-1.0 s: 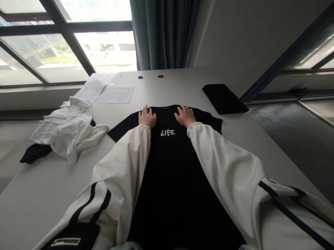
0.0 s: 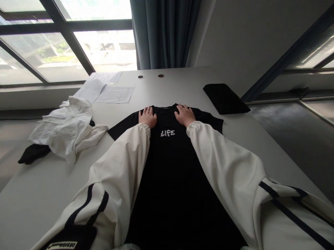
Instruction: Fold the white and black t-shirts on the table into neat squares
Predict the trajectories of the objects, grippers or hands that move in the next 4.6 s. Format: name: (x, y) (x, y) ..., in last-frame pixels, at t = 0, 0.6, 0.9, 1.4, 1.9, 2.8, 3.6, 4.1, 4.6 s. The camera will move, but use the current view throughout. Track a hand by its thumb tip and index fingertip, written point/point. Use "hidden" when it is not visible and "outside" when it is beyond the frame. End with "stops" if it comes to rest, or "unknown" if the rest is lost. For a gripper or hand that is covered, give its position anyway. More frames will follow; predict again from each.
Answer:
left hand: (155, 114)/(153, 107) (153, 113)/(148, 107) (149, 113)/(143, 107) (143, 113)/(136, 109) (138, 113)/(132, 108) (118, 118)/(118, 116) (128, 140)/(128, 134) (129, 139)/(129, 132) (129, 135)/(129, 127)
right hand: (175, 111)/(177, 106) (180, 110)/(184, 105) (184, 110)/(187, 105) (192, 109)/(195, 103) (201, 112)/(203, 106) (204, 112)/(206, 105) (207, 113)/(203, 110) (212, 133)/(213, 125) (212, 128)/(212, 121)

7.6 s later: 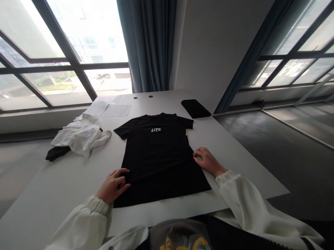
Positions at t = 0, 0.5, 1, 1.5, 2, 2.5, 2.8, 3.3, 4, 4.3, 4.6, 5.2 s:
left hand: (128, 183)/(121, 188) (128, 178)/(129, 174) (140, 164)/(139, 164) (152, 141)/(148, 134) (147, 142)/(144, 135) (139, 143)/(132, 138) (156, 138)/(152, 132) (163, 161)/(166, 152) (151, 141)/(152, 137) (146, 141)/(142, 135) unknown
right hand: (195, 158)/(194, 159) (192, 162)/(195, 166) (179, 153)/(177, 154) (158, 143)/(159, 135) (169, 141)/(169, 134) (171, 140)/(173, 133) (171, 140)/(173, 133) (171, 140)/(172, 133) (172, 140)/(173, 133) (172, 141)/(173, 133) (171, 138)/(172, 133) (154, 151)/(158, 141)

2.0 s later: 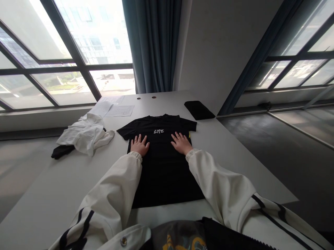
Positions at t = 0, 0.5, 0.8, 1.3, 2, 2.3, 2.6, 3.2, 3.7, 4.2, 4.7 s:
left hand: (150, 143)/(146, 136) (142, 143)/(135, 138) (158, 139)/(155, 133) (166, 163)/(169, 153) (153, 142)/(154, 138) (148, 141)/(145, 135) unknown
right hand: (171, 142)/(172, 135) (174, 141)/(176, 134) (174, 142)/(175, 134) (174, 141)/(175, 134) (175, 142)/(176, 134) (175, 142)/(175, 135) (174, 139)/(175, 134) (156, 152)/(161, 142) (173, 161)/(176, 149) (180, 165)/(180, 153) unknown

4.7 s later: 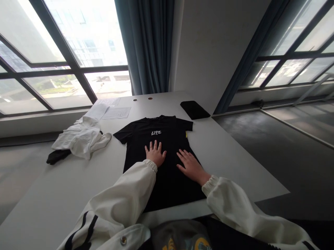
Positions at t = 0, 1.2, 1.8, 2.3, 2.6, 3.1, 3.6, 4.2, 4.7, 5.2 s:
left hand: (166, 151)/(161, 142) (173, 192)/(180, 181) (151, 177)/(156, 165) (147, 180)/(151, 167) (147, 181)/(151, 168) (160, 148)/(158, 140) (150, 145)/(147, 138) (151, 144)/(148, 138) (155, 140)/(150, 134) (149, 130)/(146, 126)

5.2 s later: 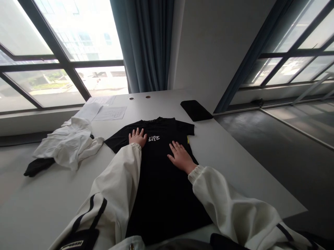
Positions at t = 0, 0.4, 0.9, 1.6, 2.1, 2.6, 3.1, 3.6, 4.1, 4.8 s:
left hand: (146, 134)/(143, 129) (143, 133)/(139, 128) (142, 132)/(137, 127) (139, 128)/(133, 124) (146, 127)/(141, 122) (146, 125)/(141, 120) (151, 128)/(152, 123) (151, 127)/(150, 121) (149, 124)/(146, 120) (149, 124)/(146, 120)
right hand: (167, 155)/(170, 144) (164, 151)/(167, 141) (154, 134)/(155, 128) (160, 126)/(165, 120) (160, 125)/(162, 119) (159, 124)/(162, 118) (159, 123)/(163, 118) (155, 129)/(152, 124) (156, 125)/(156, 120) (157, 123)/(157, 119)

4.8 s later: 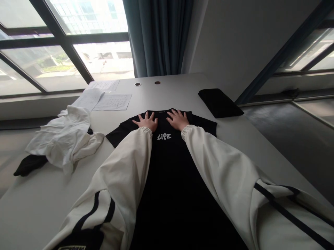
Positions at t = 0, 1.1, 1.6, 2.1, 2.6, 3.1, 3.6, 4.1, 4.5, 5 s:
black t-shirt with white LIFE print: (168, 172) (167, 171) (167, 170) (167, 171) (168, 171) (167, 171) (166, 172) (166, 174) (169, 176) (167, 180)
left hand: (158, 118)/(154, 112) (154, 117)/(151, 111) (153, 117)/(150, 111) (150, 118)/(150, 114) (150, 119)/(150, 115) (148, 123)/(145, 116) (124, 138)/(123, 130) (122, 137)/(121, 130) (121, 137)/(119, 131) (137, 169)/(142, 155)
right hand: (167, 118)/(168, 112) (169, 116)/(170, 110) (169, 116)/(170, 110) (170, 115)/(171, 112) (170, 115)/(171, 109) (169, 116)/(172, 109) (170, 115)/(172, 109) (176, 114)/(177, 109) (203, 126)/(204, 120) (198, 163)/(189, 151)

